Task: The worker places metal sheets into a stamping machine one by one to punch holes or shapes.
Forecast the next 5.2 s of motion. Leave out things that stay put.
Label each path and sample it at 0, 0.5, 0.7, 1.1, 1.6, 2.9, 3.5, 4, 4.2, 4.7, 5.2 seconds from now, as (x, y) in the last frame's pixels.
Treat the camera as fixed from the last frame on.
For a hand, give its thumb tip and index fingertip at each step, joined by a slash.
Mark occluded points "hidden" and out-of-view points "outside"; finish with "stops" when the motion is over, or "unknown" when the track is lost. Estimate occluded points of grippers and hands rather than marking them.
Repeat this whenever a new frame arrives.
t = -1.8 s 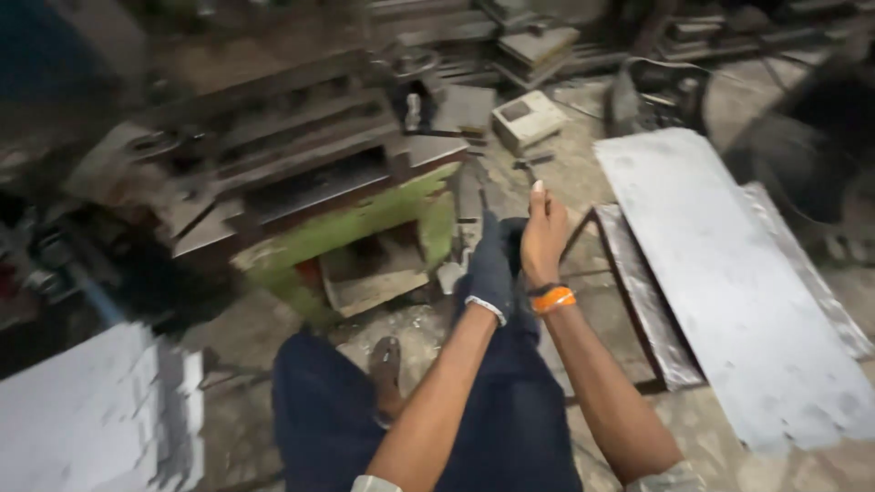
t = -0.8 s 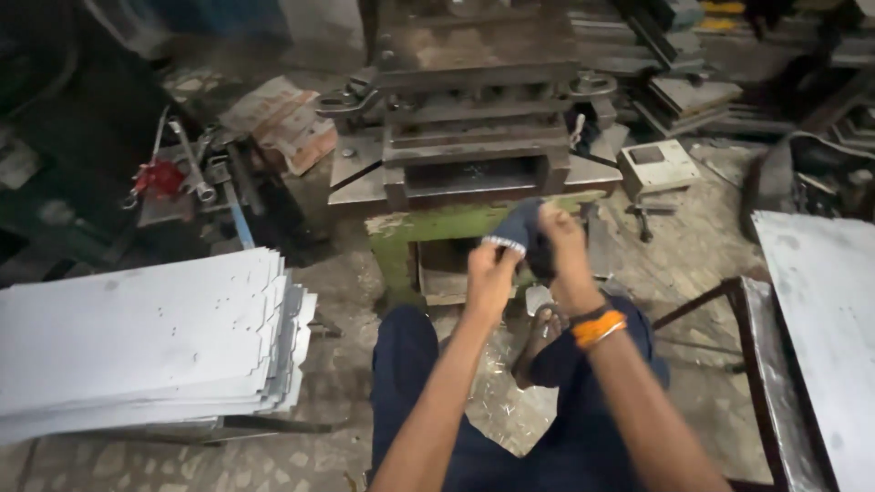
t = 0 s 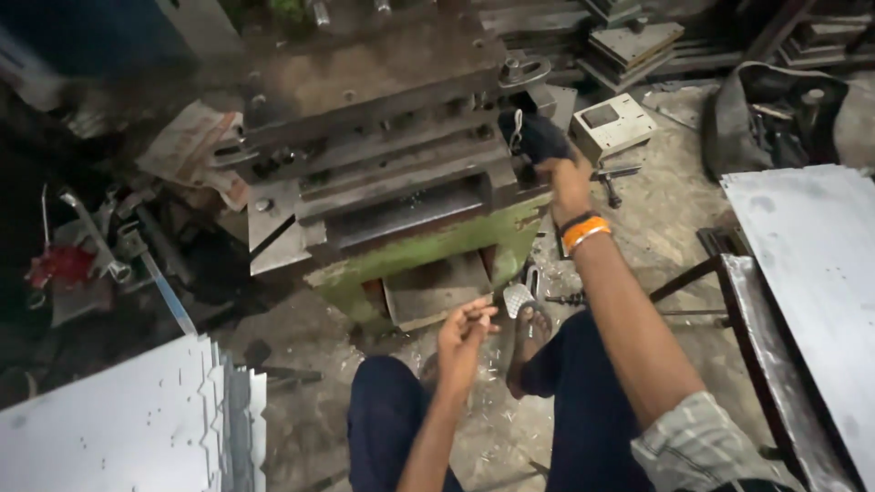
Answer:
dark grey work glove: (543, 139) (509, 103) (503, 114) stops
grey metal sheet with punched holes: hidden hidden hidden hidden outside outside outside outside outside (470, 417) (426, 238)
left hand: (486, 317)/(485, 301) (481, 326)/(480, 311) (472, 325)/(471, 307) (401, 315)/(410, 319) (241, 406)/(243, 407) outside outside outside outside (445, 392)/(412, 343) (378, 248)/(366, 231)
right hand: (537, 166)/(556, 144) (510, 97)/(504, 102) (526, 127)/(525, 100) (409, 247)/(406, 240) (266, 373)/(266, 367) (180, 362)/(181, 383) (330, 432)/(327, 383) (513, 365)/(503, 334) (552, 366)/(532, 314) (563, 301)/(567, 275) (488, 205)/(490, 186)

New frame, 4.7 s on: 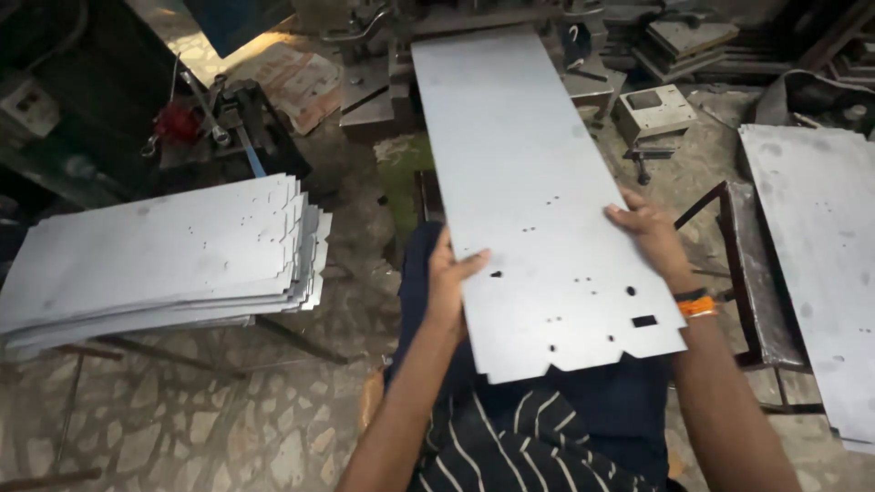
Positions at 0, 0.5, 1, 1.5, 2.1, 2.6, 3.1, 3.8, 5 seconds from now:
grey metal sheet with punched holes: (530, 198) (495, 131) (497, 133) (492, 131) (489, 128) (489, 131) (495, 125) (491, 128) (480, 238)
left hand: (489, 251)/(466, 215) (440, 161)/(430, 148) (436, 144)/(434, 143) (436, 143)/(431, 142) (432, 141)/(429, 140) (434, 146)/(433, 146) (441, 138)/(437, 139) (440, 138)/(435, 141) (441, 261)/(428, 250)
right hand: (599, 205)/(606, 192) (544, 137)/(547, 125) (545, 133)/(549, 124) (545, 132)/(549, 125) (540, 131)/(545, 124) (537, 133)/(541, 126) (543, 128)/(547, 122) (547, 130)/(550, 124) (534, 224)/(537, 215)

